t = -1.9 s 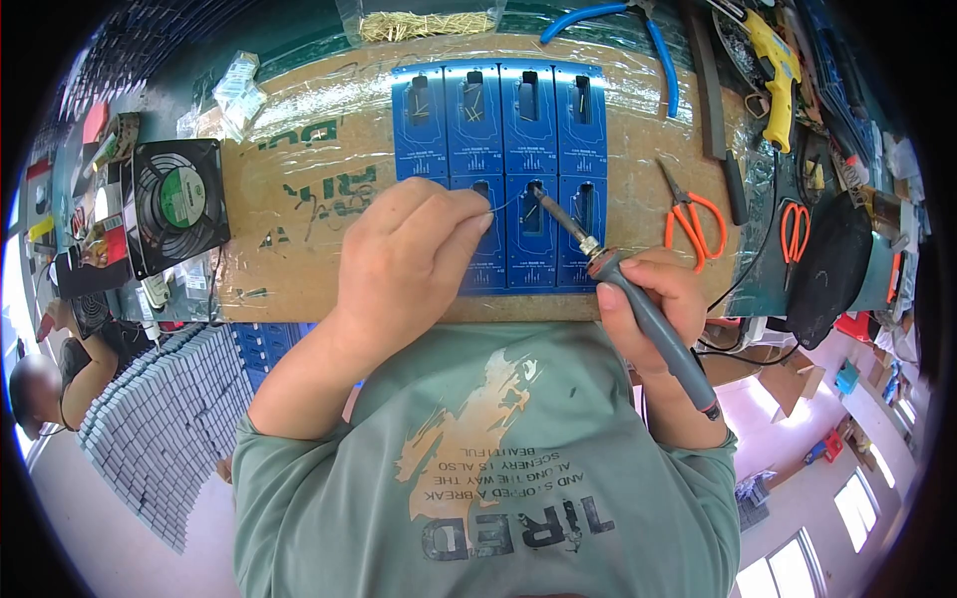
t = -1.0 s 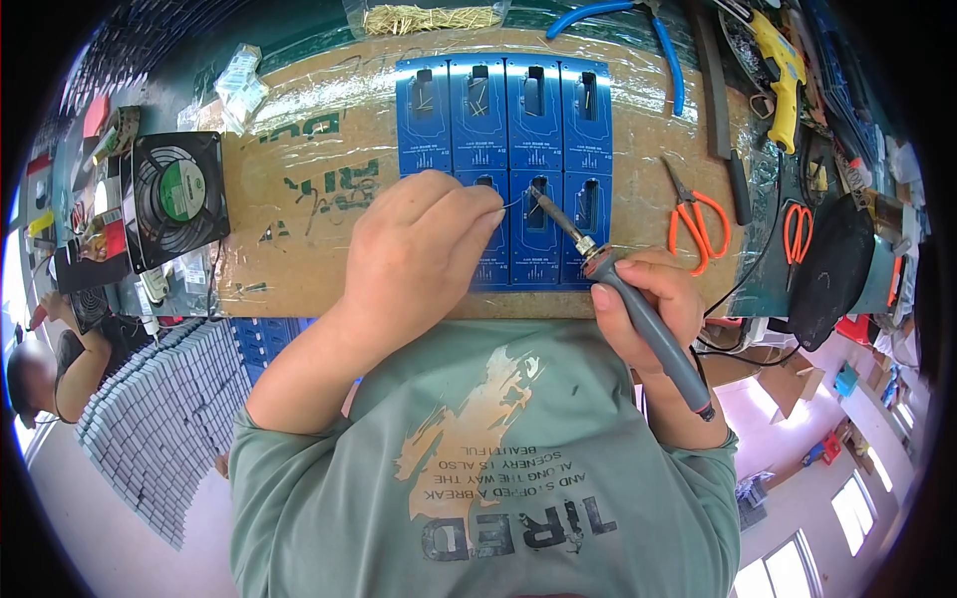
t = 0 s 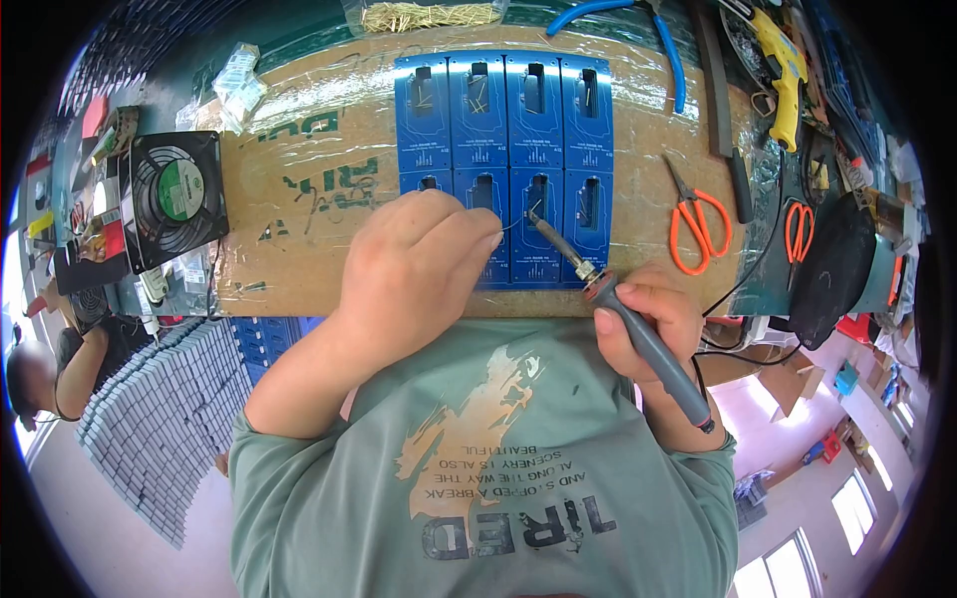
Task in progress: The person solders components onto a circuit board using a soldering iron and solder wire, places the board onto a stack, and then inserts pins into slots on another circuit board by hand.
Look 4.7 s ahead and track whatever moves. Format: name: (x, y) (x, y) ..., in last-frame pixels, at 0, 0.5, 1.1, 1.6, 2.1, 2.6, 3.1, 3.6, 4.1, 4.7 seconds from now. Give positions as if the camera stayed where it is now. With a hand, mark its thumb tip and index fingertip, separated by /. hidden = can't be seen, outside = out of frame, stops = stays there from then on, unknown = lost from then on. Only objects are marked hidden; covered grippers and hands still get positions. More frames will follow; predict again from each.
gray-handled soldering iron: (622, 312) (616, 314) (616, 316) (681, 284) (676, 279) (672, 289) (679, 283) (679, 284) (665, 293) (666, 301)
thin solder wire: (514, 223) (516, 224) (511, 211) (558, 195) (582, 186) (573, 198) (573, 198) (565, 194) (564, 204) (565, 211)
left hand: (483, 237)/(491, 224) (486, 236)/(496, 223) (480, 224)/(485, 210) (528, 206)/(529, 195) (555, 194)/(557, 185) (541, 206)/(546, 198) (541, 207)/(546, 198) (528, 209)/(535, 198) (530, 213)/(535, 206) (528, 219)/(534, 209)
right hand: (589, 310)/(623, 287) (581, 312)/(616, 291) (585, 314)/(620, 294) (650, 286)/(683, 268) (644, 275)/(677, 259) (640, 283)/(675, 267) (645, 280)/(677, 262) (650, 278)/(680, 261) (634, 290)/(667, 270) (633, 296)/(667, 278)

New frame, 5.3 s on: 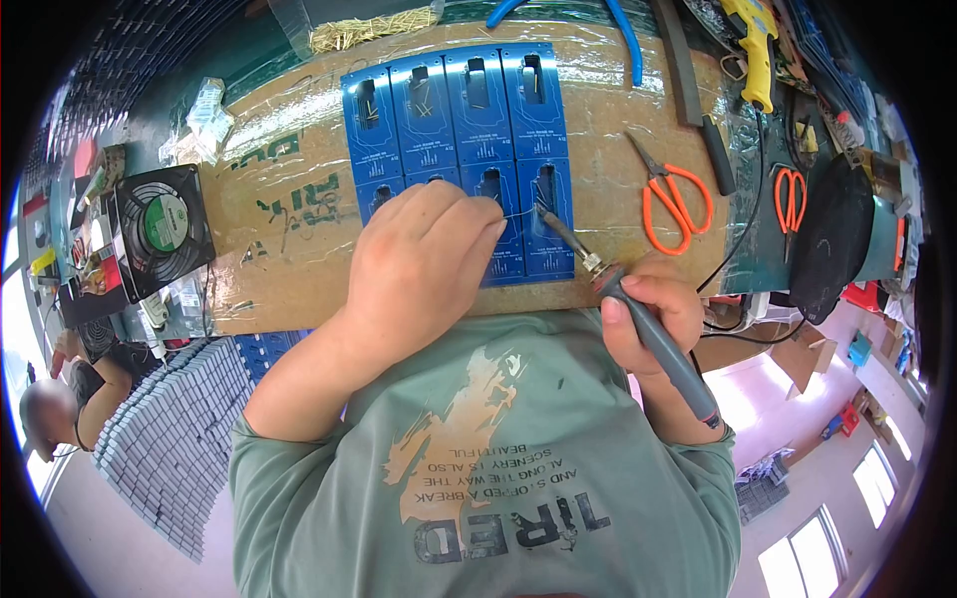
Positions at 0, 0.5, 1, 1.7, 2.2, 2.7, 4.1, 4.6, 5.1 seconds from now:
gray-handled soldering iron: (631, 302) (630, 313) (870, 279) (859, 196) (872, 191) (860, 185) (887, 185) stops
left hand: (487, 227)/(489, 217) (479, 222)/(481, 214) (267, 202)/(262, 196) (256, 192)/(266, 169) (262, 200)/(262, 172) (303, 189)/(318, 156) (330, 168)/(353, 143) (328, 160)/(353, 140) (318, 126)/(346, 113)
right hand: (594, 300)/(628, 280) (600, 301)/(634, 284) (860, 244)/(861, 248) (866, 208)/(854, 194) (873, 181)/(868, 187) (846, 192)/(842, 189) (573, 60)/(560, 69) (564, 67)/(555, 72) (569, 74)/(556, 73)

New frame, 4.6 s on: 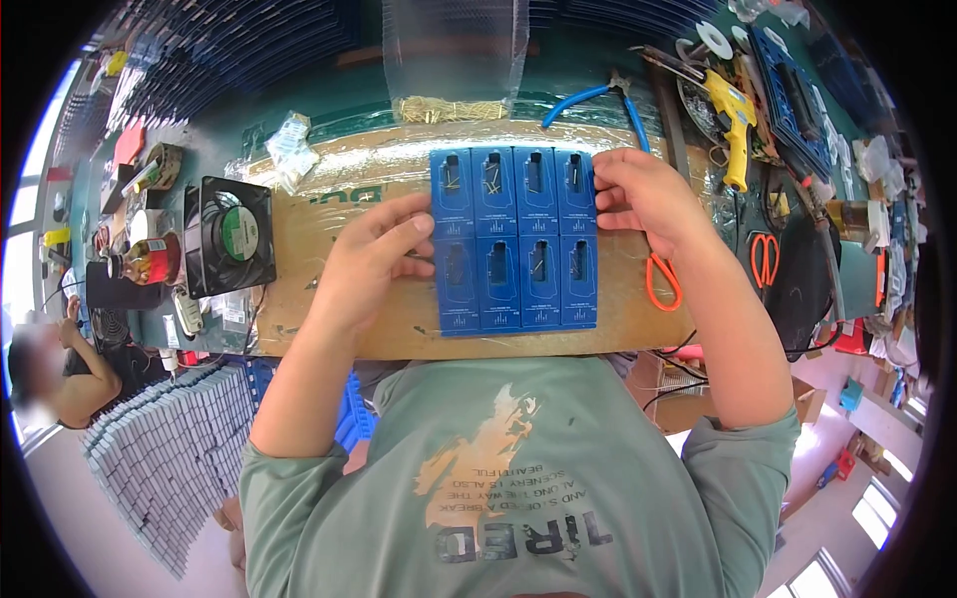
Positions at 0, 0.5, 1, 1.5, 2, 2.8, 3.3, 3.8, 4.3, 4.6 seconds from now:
blue slotted circuit board: (516, 236) (517, 236) (518, 231) (509, 234) (187, 228) hidden hidden hidden hidden hidden
left hand: (426, 215)/(435, 202) (422, 185)/(431, 179) (427, 190)/(433, 176) (373, 204)/(379, 199) (93, 361)/(90, 329) unknown
right hand: (598, 167)/(589, 169) (601, 173)/(590, 170) (595, 174)/(588, 174) (621, 146)/(609, 139) (537, 168)/outside unknown

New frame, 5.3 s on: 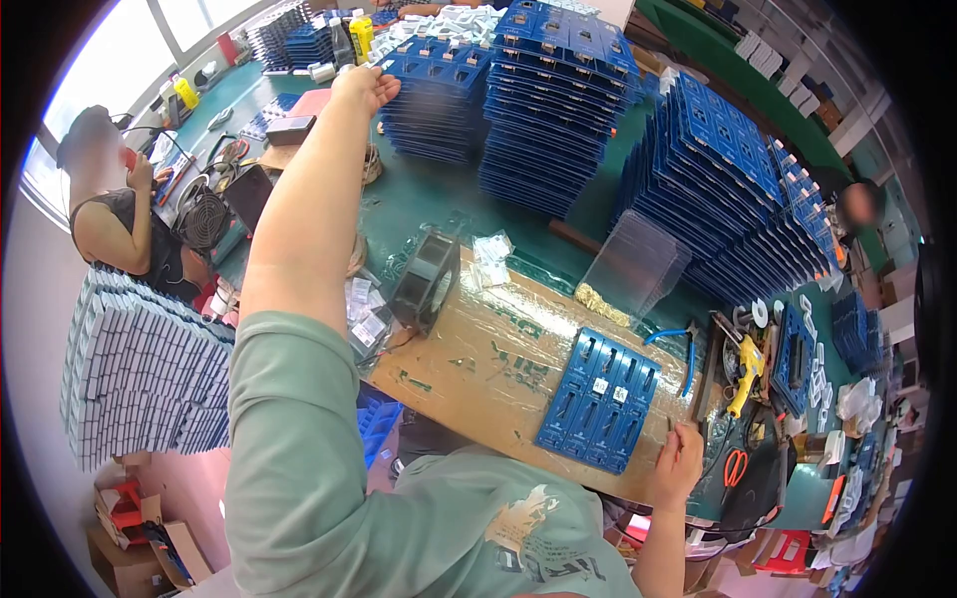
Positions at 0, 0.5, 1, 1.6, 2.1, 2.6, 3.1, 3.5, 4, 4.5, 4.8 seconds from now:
blue slotted circuit board: (305, 420) (305, 420) (305, 420) (305, 420) (299, 411) (295, 413) (269, 395) (277, 408) (590, 445) (603, 405) (598, 401)
left hand: (376, 67)/(379, 71) (381, 76)/(379, 81) (215, 97)/(237, 72) (246, 413)/(243, 419) (294, 430)/(292, 445) (282, 424)/(284, 429) (259, 425)/(260, 426) (253, 430)/(255, 419) (512, 435)/(523, 428) (563, 365)/(585, 350) (565, 363)/(586, 345)
right hand: (673, 437)/(678, 427) (658, 439)/(662, 431) (657, 444)/(661, 436) (664, 444)/(668, 433) (666, 439)/(670, 429) (666, 439)/(669, 429) (666, 441)/(669, 430) (666, 445)/(668, 434) (669, 444)/(645, 438) (647, 441)/(642, 424) (638, 437)/(642, 417)

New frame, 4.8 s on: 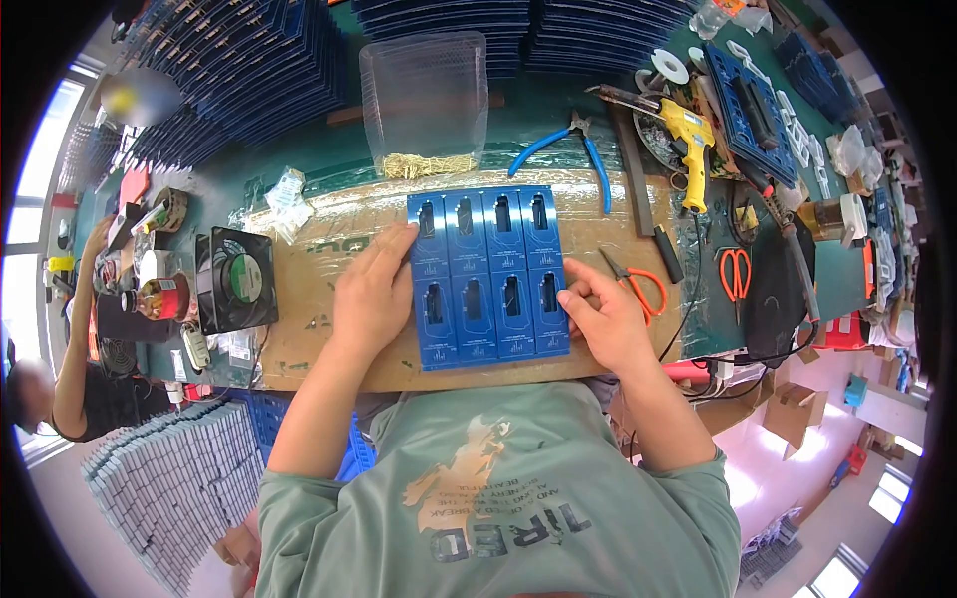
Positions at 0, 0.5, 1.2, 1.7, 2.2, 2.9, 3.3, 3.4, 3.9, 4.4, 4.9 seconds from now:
bunch of small brass pins: hidden hidden hidden hidden (446, 165) (449, 153) (469, 175) (500, 205) (513, 256) (515, 247) (510, 242)
left hand: (402, 263)/(411, 228) (407, 266)/(414, 233) (424, 267)/(420, 232) (436, 168)/(433, 160) (446, 160)/(441, 163) (439, 153)/(438, 149) (463, 186)/(459, 182) (488, 222)/(483, 216) (498, 276)/(499, 262) (510, 251)/(511, 247) (504, 247)/(501, 246)
right hand: (561, 298)/(561, 266) (561, 303)/(563, 266) (561, 303)/(565, 264) (566, 294)/(568, 272) (570, 294)/(569, 276) (574, 295)/(572, 279) (577, 285)/(575, 268) (567, 277)/(566, 257) (525, 262)/(528, 253) (532, 250)/(530, 245) (525, 239)/(524, 236)

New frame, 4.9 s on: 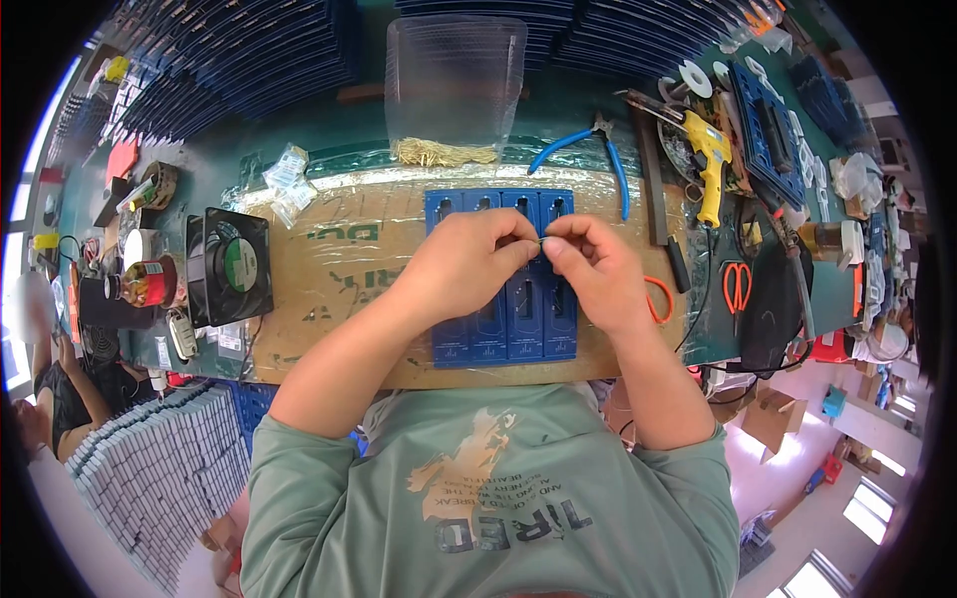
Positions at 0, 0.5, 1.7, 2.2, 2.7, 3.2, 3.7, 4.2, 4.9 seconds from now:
bunch of small brass pins: (534, 244) (533, 244) (499, 198) (502, 199) (498, 198) (512, 219) (507, 208) stops
small brass pin: (541, 241) (574, 230) (566, 184) (558, 182) (557, 200) hidden hidden hidden hidden
small brass pin: hidden hidden hidden hidden hidden (519, 218) (568, 183) (556, 187) (555, 191)
left hand: (529, 249)/(523, 247) (529, 250)/(525, 243) (495, 201)/(495, 198) (496, 203)/(497, 200) (496, 200)/(499, 198) (511, 222)/(508, 213) (503, 215)/(501, 206) stops
right hand: (550, 242)/(548, 238) (578, 225)/(578, 218) (573, 196)/(565, 169) (568, 193)/(557, 168) (569, 207)/(565, 194) (528, 222)/(530, 208) (577, 182)/(568, 179) (564, 191)/(556, 174) (562, 198)/(561, 177)

